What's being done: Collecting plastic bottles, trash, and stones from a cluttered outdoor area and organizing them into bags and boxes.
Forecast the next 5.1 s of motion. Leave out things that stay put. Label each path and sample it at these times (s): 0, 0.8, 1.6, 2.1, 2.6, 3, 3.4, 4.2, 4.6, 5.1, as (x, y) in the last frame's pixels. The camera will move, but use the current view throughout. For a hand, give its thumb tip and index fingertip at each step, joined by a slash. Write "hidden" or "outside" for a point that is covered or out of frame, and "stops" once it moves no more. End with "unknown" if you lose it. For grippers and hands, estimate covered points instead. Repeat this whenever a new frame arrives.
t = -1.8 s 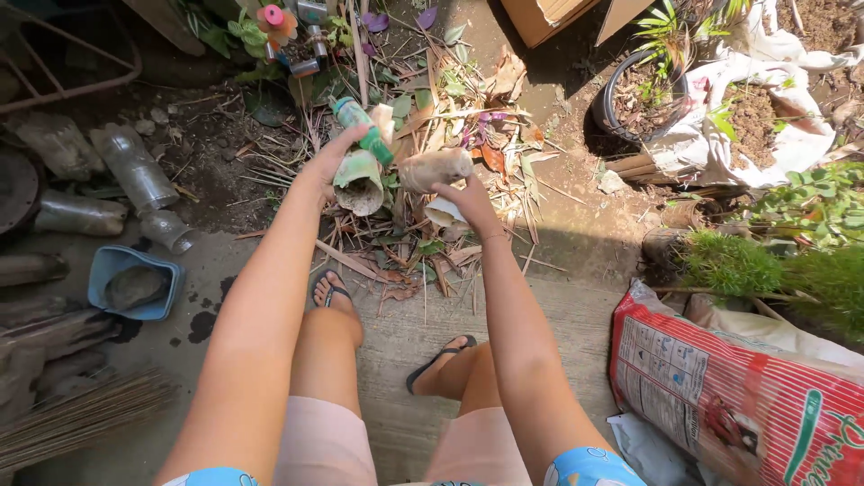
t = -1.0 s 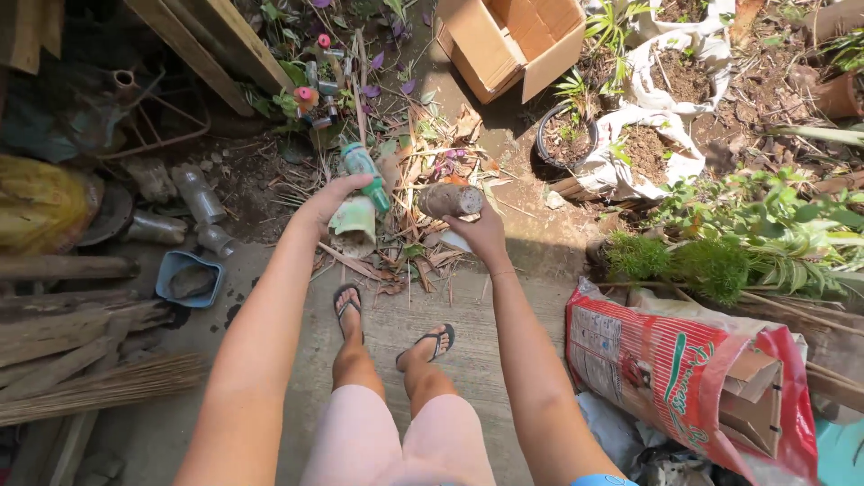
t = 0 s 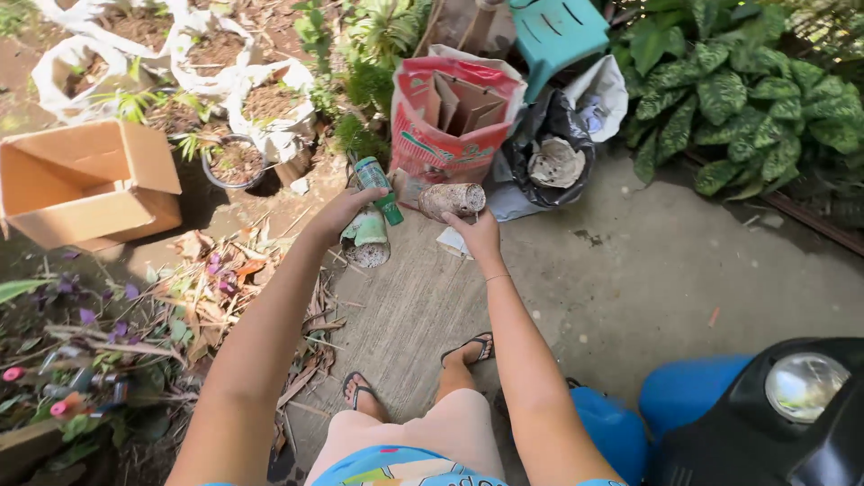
green bottle and pale green cup bunch: (371, 213) (789, 56) (621, 65) (621, 55) (621, 55) (621, 55) (621, 55) (621, 55) (621, 55) hidden
dirty brown and white plastic cups: (452, 207) (628, 196) (595, 142) (558, 122) (536, 155) stops
black trash bag: (551, 155) (551, 155) (551, 155) (528, 148) (535, 156) (547, 149) (563, 130) (552, 134) (564, 122) (591, 90)
left hand: (384, 192)/(385, 201) (650, 109)/(641, 124) (549, 139)/(538, 150) (527, 161)/(528, 169) (510, 191)/(491, 197) (519, 175)/(508, 179) (522, 157)/(511, 164) (508, 173)/(497, 182) (526, 169)/(501, 164) (587, 115)/(583, 101)
right hand: (445, 214)/(461, 200) (632, 188)/(642, 190) (598, 133)/(612, 132) (564, 110)/(569, 106) (569, 133)/(578, 126) (586, 128)/(577, 119) (603, 112)/(596, 101) (579, 133)/(574, 108) (582, 129)/(580, 106) (599, 127)/(600, 130)

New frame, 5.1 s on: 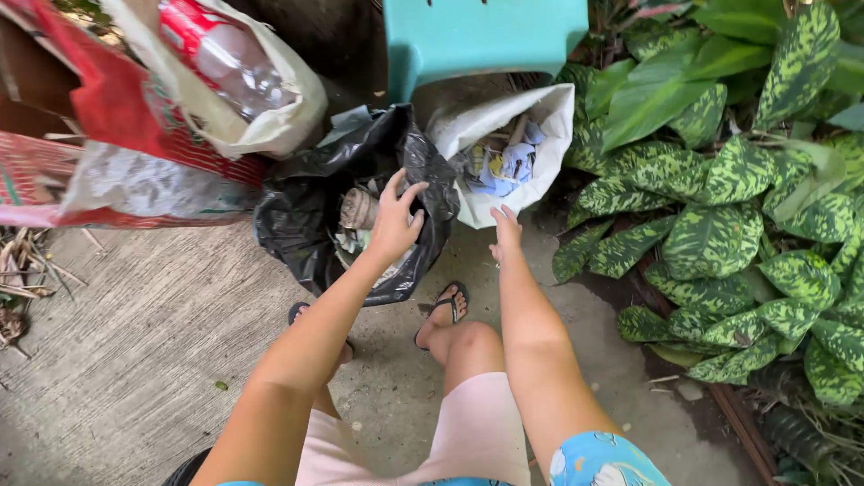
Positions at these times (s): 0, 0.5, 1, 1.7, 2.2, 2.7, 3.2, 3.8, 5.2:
white sack of paper scraps: (505, 153) (555, 142) (690, 234) outside outside outside outside outside outside
left hand: (418, 212)/(422, 183) (458, 197)/(461, 168) (540, 138)/(462, 136) outside outside outside outside outside/(483, 5) outside
right hand: (495, 208)/(507, 206) (565, 198)/(584, 181) (703, 257)/(721, 184) outside outside outside outside outside outside

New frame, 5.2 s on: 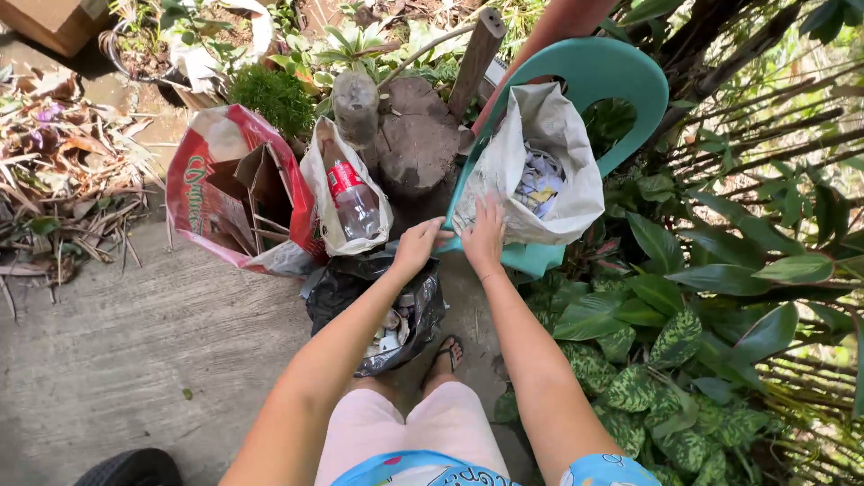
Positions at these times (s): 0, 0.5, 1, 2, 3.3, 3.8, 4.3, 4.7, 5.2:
white sack of paper scraps: (533, 169) (538, 172) (534, 172) (535, 167) (554, 197) stops
dirty clear plastic bottle: (463, 139) (463, 139) (463, 139) (463, 139) (463, 139) (463, 139) (459, 163) (457, 183) (456, 209)
left hand: (437, 221)/(444, 220) (432, 225)/(445, 217) (441, 177)/(452, 158) (456, 207)/(448, 186) (437, 209)/(440, 192) (433, 212)/(435, 190) (443, 202)/(447, 190) (432, 222)/(435, 208) (412, 252)/(409, 231)
right hand: (470, 227)/(478, 196) (484, 209)/(497, 180) (457, 170)/(469, 152) (480, 111)/(492, 102) (461, 189)/(465, 187) (449, 179)/(456, 176) (452, 172)/(458, 168) (458, 207)/(463, 204) (449, 250)/(458, 245)

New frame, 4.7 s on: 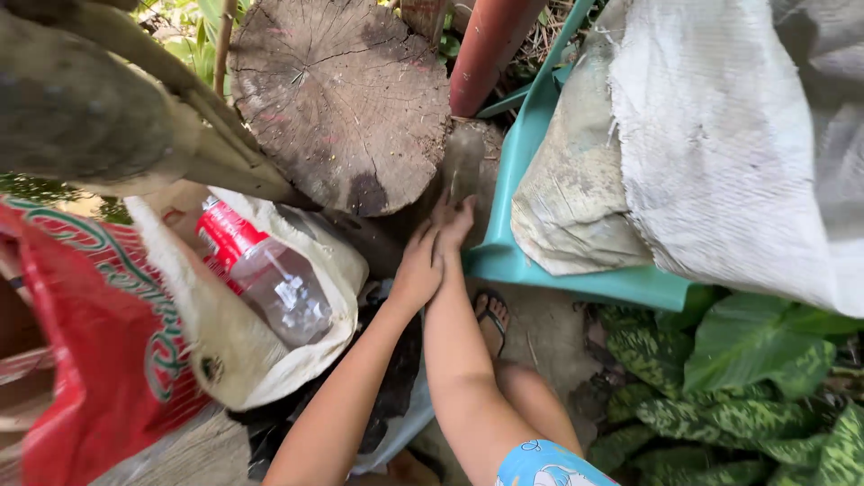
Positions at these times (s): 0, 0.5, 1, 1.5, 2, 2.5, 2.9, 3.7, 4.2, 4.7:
dirty clear plastic bottle: (463, 165) (472, 221) (350, 282) outside outside hidden hidden hidden hidden outside
left hand: (437, 252)/(434, 222) (414, 381)/(394, 326) outside unknown
right hand: (469, 199)/(475, 190) (482, 301)/(495, 282) (456, 445)/(440, 367) unknown

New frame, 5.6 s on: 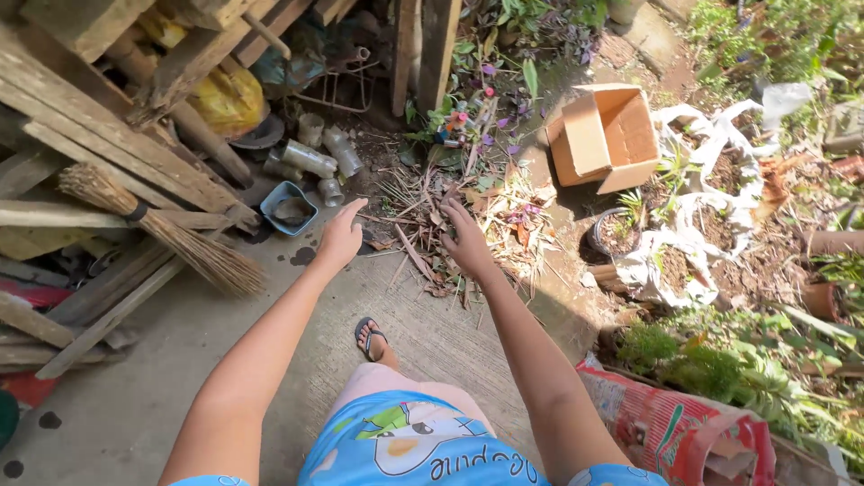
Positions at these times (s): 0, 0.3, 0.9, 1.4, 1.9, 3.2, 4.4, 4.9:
left hand: (358, 227)/(364, 200) (425, 245)/(436, 225) (569, 352)/(583, 342) (659, 468)/(670, 469) outside outside outside outside
right hand: (442, 239)/(441, 208) (528, 290)/(538, 267) (638, 450)/(661, 432) outside outside outside outside outside

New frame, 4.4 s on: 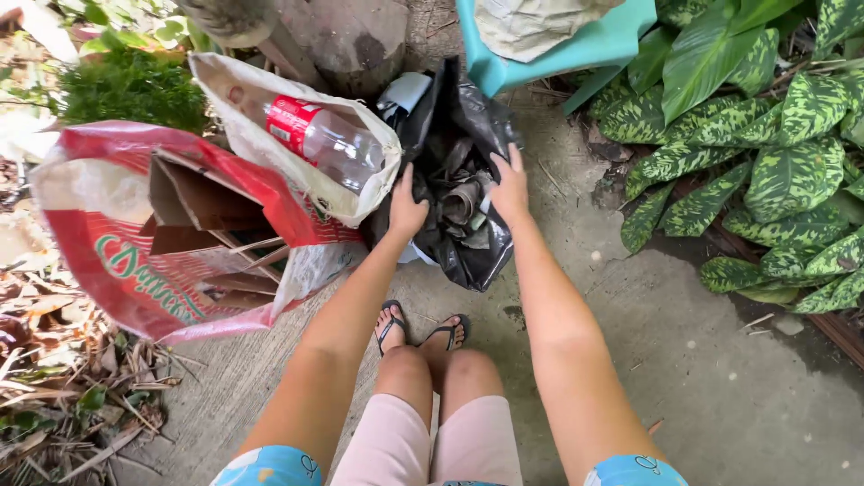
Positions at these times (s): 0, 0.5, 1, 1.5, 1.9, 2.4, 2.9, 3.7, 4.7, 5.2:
black trash bag: (452, 182) (469, 193) (469, 193) (469, 193) (469, 193) hidden hidden hidden hidden hidden
left hand: (424, 202)/(404, 165) (396, 285)/(397, 294) (124, 460)/(114, 431) outside outside outside outside outside outside outside
right hand: (491, 184)/(490, 154) (425, 233)/(419, 205) outside outside outside outside outside outside outside outside

